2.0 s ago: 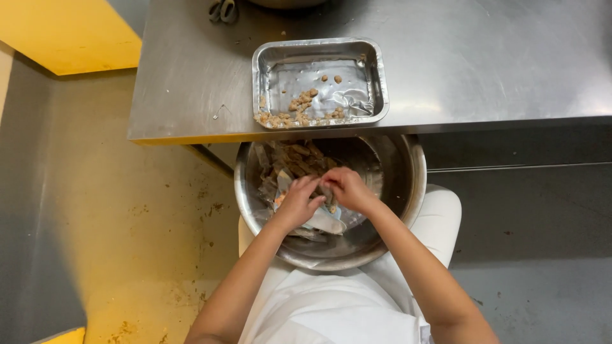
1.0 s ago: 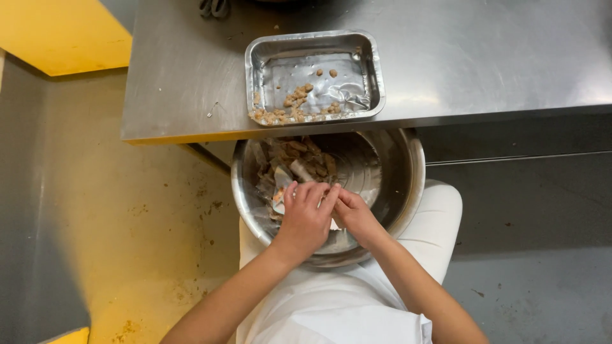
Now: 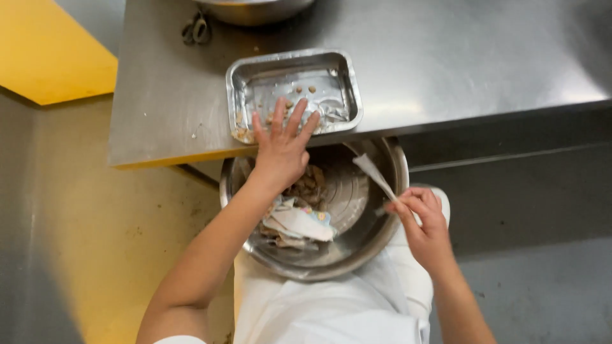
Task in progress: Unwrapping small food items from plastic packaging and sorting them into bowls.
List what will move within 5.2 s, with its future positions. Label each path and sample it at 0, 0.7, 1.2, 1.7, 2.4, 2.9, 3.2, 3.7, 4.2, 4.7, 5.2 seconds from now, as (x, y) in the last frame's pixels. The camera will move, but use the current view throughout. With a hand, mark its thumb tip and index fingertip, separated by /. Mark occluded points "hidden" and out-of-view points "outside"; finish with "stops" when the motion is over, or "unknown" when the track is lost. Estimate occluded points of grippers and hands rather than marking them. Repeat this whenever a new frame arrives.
small brown food roll in clear plastic: (402, 208) (314, 211) (324, 212) (323, 204) (333, 197) (333, 197) (330, 210) (326, 203) (324, 212) (320, 229) (327, 214)
left hand: (301, 148)/(317, 115) (316, 197)/(315, 203) (222, 148)/(225, 145) (220, 135)/(221, 134) (232, 154)/(236, 154) (326, 197)/(329, 195) (198, 121)/(194, 118) (321, 210)/(323, 197) (320, 217)/(317, 218) (319, 228)/(318, 228) (323, 216)/(326, 215)
right hand: (396, 204)/(390, 209) (331, 198)/(327, 201) (343, 206)/(339, 205) (340, 198)/(337, 199) (350, 192)/(349, 192) (338, 198)/(338, 193) (342, 203)/(340, 202) (333, 202)/(330, 203) (328, 211)/(331, 211) (323, 229)/(324, 231) (332, 215)/(332, 210)

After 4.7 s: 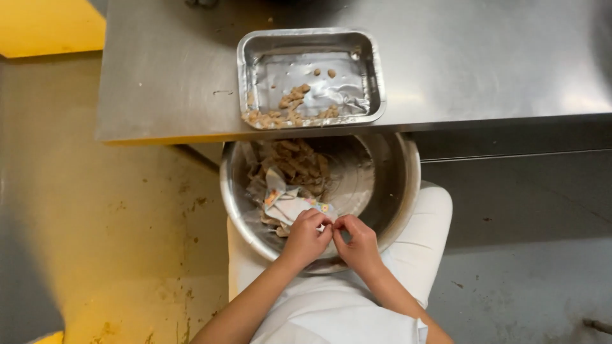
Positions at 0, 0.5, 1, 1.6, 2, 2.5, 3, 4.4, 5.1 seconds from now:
white cloth with colorful print: (289, 206) (289, 206) (301, 212) (307, 226) (315, 234) stops
small brown food roll in clear plastic: (331, 227) (343, 214) (341, 240) (314, 235) hidden hidden hidden hidden hidden
small brown food roll in clear plastic: hidden hidden hidden hidden hidden (326, 197) (335, 239) (341, 204) (334, 207)
left hand: (329, 226)/(328, 226) (341, 217)/(344, 216) (290, 198)/(281, 186) (292, 205)/(299, 212) (305, 217)/(314, 203) (317, 195)/(314, 188) (300, 169)/(308, 176) (340, 209)/(348, 208) (337, 201)/(340, 193)
right hand: (334, 227)/(335, 230) (346, 214)/(346, 209) (337, 217)/(330, 223) (316, 235)/(313, 243) (327, 167)/(322, 149) (328, 178)/(323, 184) (331, 219)/(325, 226) (343, 199)/(342, 199) (336, 209)/(335, 207)

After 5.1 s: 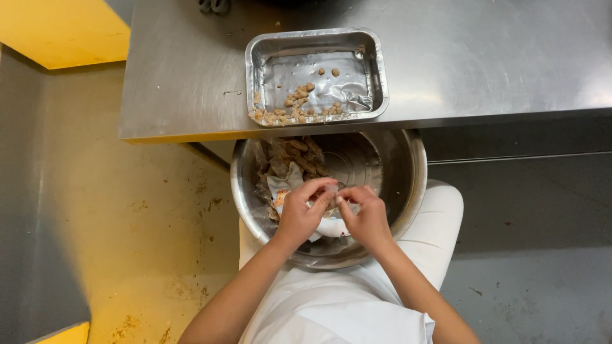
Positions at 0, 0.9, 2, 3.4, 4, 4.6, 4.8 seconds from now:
white cloth with colorful print: (287, 196) (287, 196) (320, 200) (309, 190) (318, 202) (330, 215) (330, 215)
small brown food roll in clear plastic: (334, 198) (335, 227) (339, 227) hidden hidden hidden hidden
small brown food roll in clear plastic: hidden hidden hidden hidden hidden (310, 216) (298, 208)
left hand: (336, 192)/(339, 183) (327, 222)/(328, 222) (318, 198)/(311, 170) (261, 185)/(276, 158) (311, 221)/(315, 211) (295, 164)/(305, 180) (297, 170)/(308, 188)
right hand: (337, 200)/(336, 199) (339, 224)/(331, 219) (342, 212)/(334, 210) (408, 94)/(420, 91) (295, 139)/(304, 123) (309, 206)/(297, 206) (310, 202)/(303, 210)

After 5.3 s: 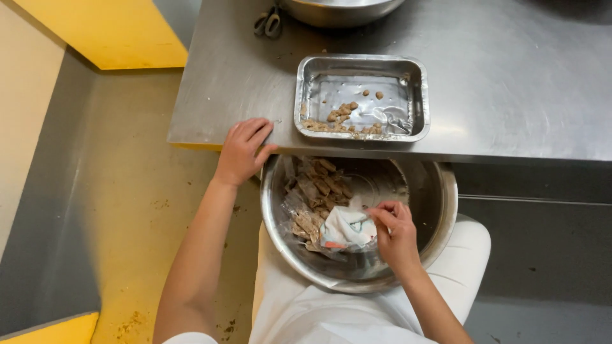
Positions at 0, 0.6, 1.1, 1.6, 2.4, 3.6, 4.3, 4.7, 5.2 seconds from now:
small brown food roll in clear plastic: (377, 219) (359, 224) (365, 219) (365, 218) (381, 225) (361, 234) (364, 216) (361, 217) (367, 222)
left hand: (279, 146)/(273, 125) (361, 206)/(356, 207) (276, 122)/(284, 121) (358, 219)/(360, 213) (379, 222)/(385, 227) (283, 136)/(280, 134) (361, 213)/(366, 211) (362, 205)/(369, 202) (358, 212)/(360, 207)
right hand: (374, 216)/(368, 217) (374, 202)/(370, 203) (374, 209)/(367, 208) (363, 221)/(363, 227) (379, 225)/(383, 233) (380, 225)/(376, 226) (378, 219)/(376, 223) (375, 220)/(373, 225) (379, 225)/(376, 223)

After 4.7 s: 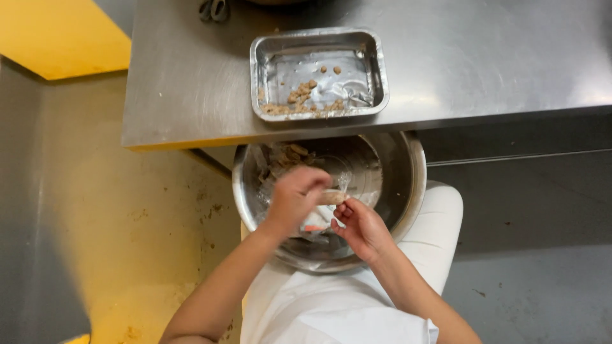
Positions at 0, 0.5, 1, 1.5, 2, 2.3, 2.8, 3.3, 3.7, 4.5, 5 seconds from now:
white cloth with colorful print: (318, 218) (318, 218) (318, 218) (318, 218) (332, 215) (314, 228) (297, 216) stops
small brown food roll in clear plastic: (331, 198) (337, 202) (339, 221) (344, 224) (345, 240) (323, 234) hidden hidden hidden hidden hidden
small brown food roll in clear plastic: hidden hidden hidden hidden hidden hidden hidden (322, 172) (329, 233) (332, 215) (335, 213)
left hand: (327, 185)/(332, 181) (324, 193)/(325, 187) (336, 222)/(336, 218) (340, 223)/(340, 221) (337, 224)/(332, 196) (307, 206)/(311, 207) (284, 170)/(288, 159) (307, 184)/(305, 179) (310, 168)/(315, 178) (242, 144)/(231, 119) (338, 197)/(332, 201)
right hand: (344, 199)/(343, 203) (350, 203)/(347, 201) (340, 219)/(348, 211) (346, 225)/(341, 221) (343, 218)/(340, 220) (322, 234)/(317, 236) (306, 158)/(300, 145) (320, 169)/(319, 172) (330, 210)/(326, 218) (334, 214)/(329, 216) (348, 191)/(344, 190)

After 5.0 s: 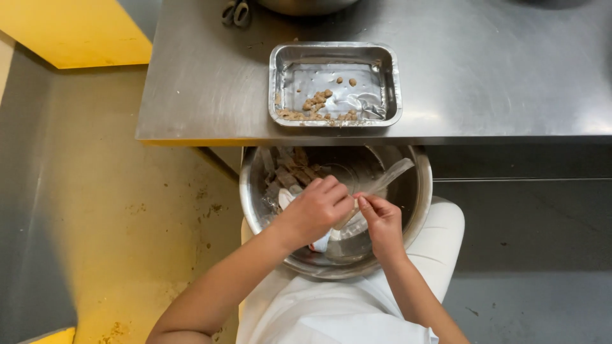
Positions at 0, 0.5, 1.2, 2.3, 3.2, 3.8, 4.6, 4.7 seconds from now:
white cloth with colorful print: (316, 234) (316, 234) (316, 234) (316, 234) (316, 234) (328, 233) (301, 232) (301, 232)
small brown food roll in clear plastic: (344, 218) (343, 216) (349, 206) (345, 233) (341, 243) hidden hidden hidden
left hand: (350, 202)/(343, 205) (260, 123)/(273, 122) (352, 195)/(360, 208) (342, 233)/(343, 231) (339, 232)/(341, 230) (326, 228)/(328, 237) (308, 155)/(315, 127) (312, 193)/(317, 185)
right hand: (358, 197)/(354, 195) (354, 203)/(349, 200) (355, 208)/(349, 211) (349, 233)/(346, 227) (342, 243)/(337, 245) (325, 242)/(321, 243) (305, 187)/(304, 172) (309, 185)/(309, 177)

